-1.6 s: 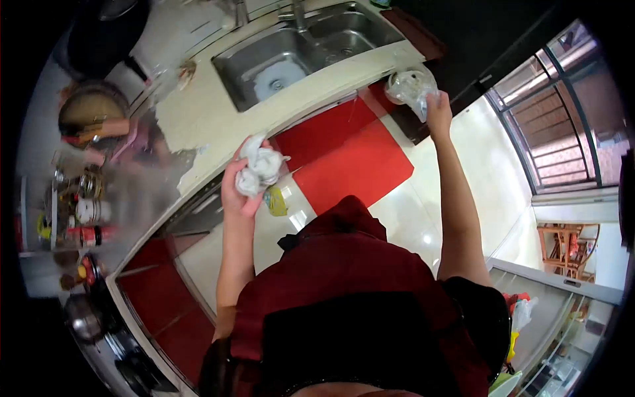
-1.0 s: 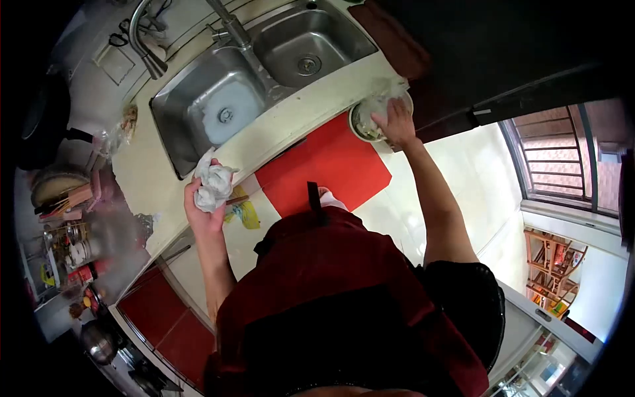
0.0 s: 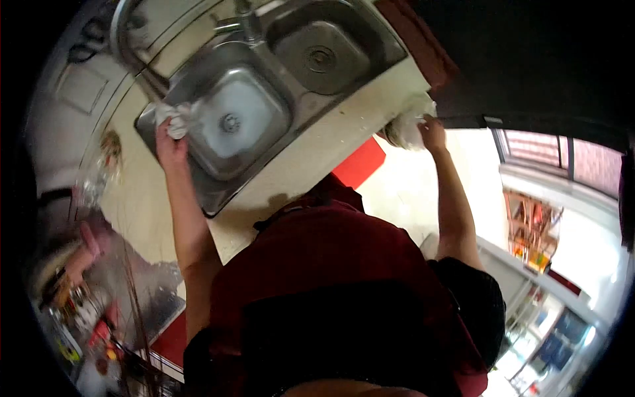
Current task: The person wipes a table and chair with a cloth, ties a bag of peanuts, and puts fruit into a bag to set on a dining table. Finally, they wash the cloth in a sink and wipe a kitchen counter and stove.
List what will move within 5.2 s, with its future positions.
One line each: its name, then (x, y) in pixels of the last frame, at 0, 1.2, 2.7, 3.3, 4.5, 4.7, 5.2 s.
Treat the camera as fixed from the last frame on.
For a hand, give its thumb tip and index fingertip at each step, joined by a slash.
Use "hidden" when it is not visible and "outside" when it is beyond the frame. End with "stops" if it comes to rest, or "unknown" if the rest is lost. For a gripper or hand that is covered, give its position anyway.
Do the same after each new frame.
white cleaning cloth: (175, 119) (409, 136) (183, 107) (174, 97) hidden hidden (185, 94)
left hand: (168, 120)/(169, 112) (413, 121)/(410, 118) (171, 107)/(173, 96) (150, 96)/(157, 82) (171, 102)/(178, 91) (161, 110)/(169, 101) (160, 107)/(169, 93)
right hand: (418, 125)/(421, 116) (403, 118)/(400, 112) (185, 47)/(197, 16) (308, 130)/(317, 94) (160, 111)/(166, 98) (170, 123)/(166, 114) (170, 102)/(176, 93)

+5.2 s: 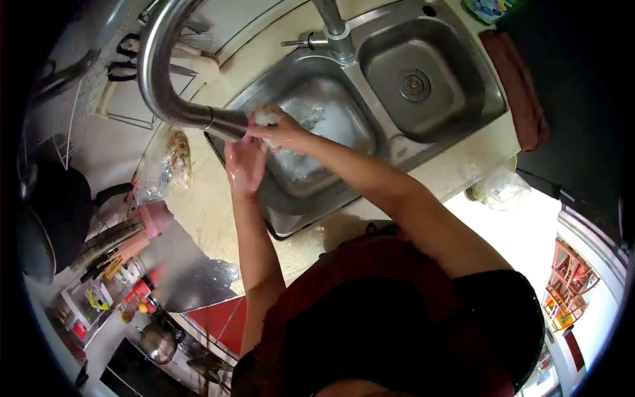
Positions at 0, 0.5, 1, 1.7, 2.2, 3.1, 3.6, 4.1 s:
white cleaning cloth: (266, 121) (260, 128) (369, 121) (438, 61) (390, 120) (282, 158) (274, 147) (283, 137)
steel pull-out faucet spray head: (229, 124) (231, 124) (283, 98) (354, 98) (318, 150) (251, 146) (273, 134) (273, 134)
left hand: (237, 140)/(247, 119) (236, 103)/(221, 97) (292, 83)/(287, 67) (355, 94)/(353, 64) (329, 152)/(321, 134) (275, 148)/(248, 143) (248, 143)/(268, 127) (248, 152)/(245, 153)
right hand: (249, 132)/(255, 116) (279, 125)/(270, 108) (380, 145)/(371, 136) (434, 74)/(436, 65) (400, 127)/(392, 116) (277, 158)/(274, 150) (264, 173)/(256, 140) (281, 126)/(294, 111)

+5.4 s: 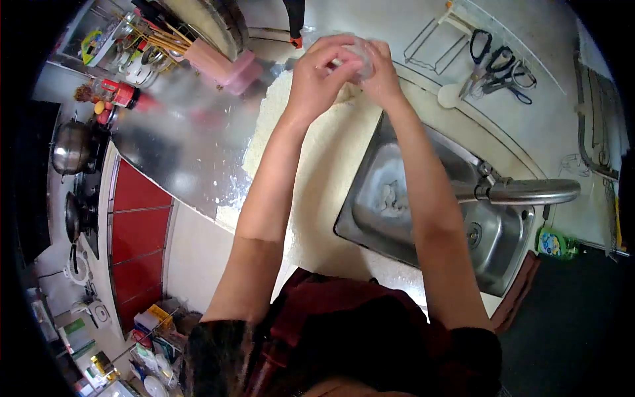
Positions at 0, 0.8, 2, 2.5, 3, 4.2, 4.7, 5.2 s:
clear plastic bag with food pieces: (352, 67) (396, 230) (403, 209) (367, 221) (366, 219) (402, 236) (439, 250) (533, 187)
left hand: (357, 62)/(354, 60) (383, 174)/(413, 188) (404, 235)/(407, 228) (386, 242)/(387, 235) (383, 236)/(383, 232) (409, 255)/(413, 240) (438, 260)/(451, 242) (446, 178)/(447, 175)
right hand: (340, 72)/(355, 42) (398, 265)/(410, 240) (408, 225)/(399, 214) (388, 230)/(388, 228) (389, 245)/(394, 238) (408, 247)/(410, 240) (448, 266)/(444, 262) (550, 189)/(543, 188)

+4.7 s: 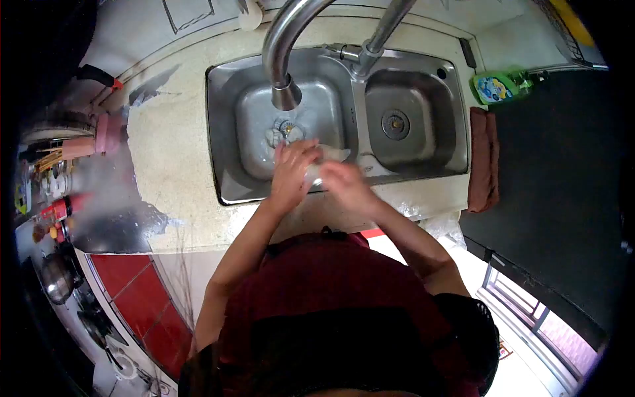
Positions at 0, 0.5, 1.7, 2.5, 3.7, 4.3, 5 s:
white cleaning cloth: (281, 135) (281, 135) (281, 135) (281, 135) (281, 135) (280, 146) (291, 103)
clear plastic bag with food pieces: (323, 162) (419, 35) (393, 19) stops
steel pull-out faucet spray head: (286, 93) (286, 93) (335, 121) (437, 128) (242, 86) (280, 91) (280, 91)
left hand: (320, 174)/(317, 147) (285, 89)/(290, 84) (337, 112)/(332, 104) (428, 158)/(427, 144) (219, 101)/(238, 94) (251, 153)/(260, 152) (280, 102)/(284, 94)
right hand: (324, 176)/(321, 174) (434, 21)/(427, 27) (329, 128)/(329, 112) (433, 126)/(439, 116) (224, 107)/(233, 91) (288, 140)/(289, 131) (290, 88)/(294, 83)

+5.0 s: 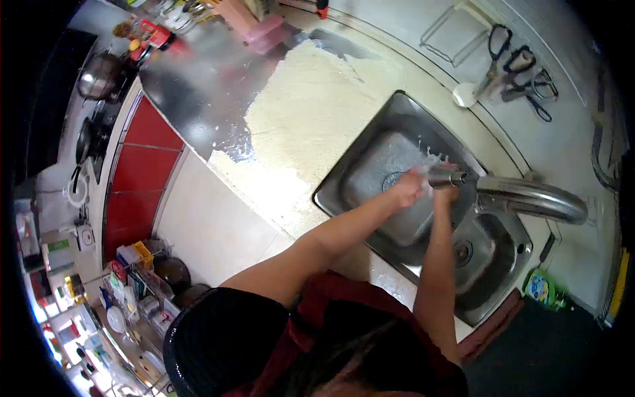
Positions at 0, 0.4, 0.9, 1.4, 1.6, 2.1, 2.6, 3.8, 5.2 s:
white cleaning cloth: (427, 181) (419, 181) (332, 72) (329, 70) (371, 122) (444, 174) (433, 174) (420, 191) (416, 221)
left hand: (424, 174)/(429, 170) (420, 170)/(420, 174) (326, 79)/(322, 67) (319, 78)/(325, 65) (362, 134)/(373, 121) (441, 159)/(435, 155) (430, 161)/(439, 164) (421, 167)/(424, 172) (411, 205)/(425, 212)
right hand: (435, 168)/(439, 166) (426, 165)/(427, 165) (428, 177)/(429, 176) (428, 176)/(429, 174) (429, 174)/(426, 170) (442, 178)/(444, 174) (426, 166)/(440, 160) (418, 191)/(421, 180) (426, 205)/(419, 183)

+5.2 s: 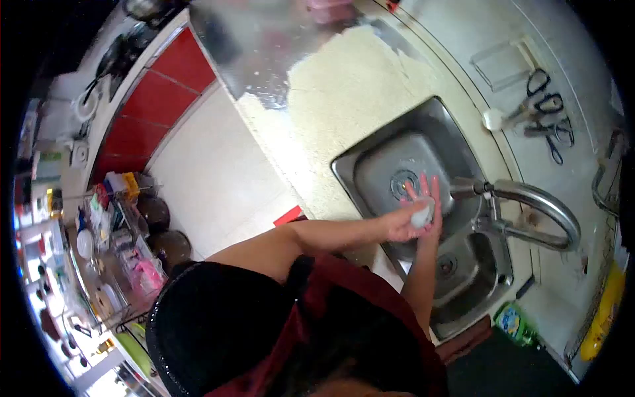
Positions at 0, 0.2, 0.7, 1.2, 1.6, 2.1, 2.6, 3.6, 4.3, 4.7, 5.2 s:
white cleaning cloth: (423, 213) (415, 216) (411, 197) (388, 193) (361, 169) (273, 145) (222, 133) (174, 103) (269, 117) (290, 91) (261, 77)
left hand: (423, 197)/(433, 207) (426, 218)/(425, 223) (416, 212)/(411, 187) (385, 183)/(386, 176) (351, 150)/(360, 143) (261, 130)/(273, 106) (194, 87)/(209, 94) (183, 83)/(213, 51) (251, 103)/(275, 94) (300, 90)/(285, 72) (225, 76)/(230, 63)
right hand: (436, 200)/(434, 181) (421, 201)/(419, 182) (419, 167)/(412, 165) (432, 176)/(418, 176) (360, 190)/(381, 170) (298, 140)/(305, 138) (272, 83)/(266, 89) (163, 53)/(132, 63) (194, 65)/(216, 31) (294, 91)/(293, 80) (269, 77)/(295, 65)

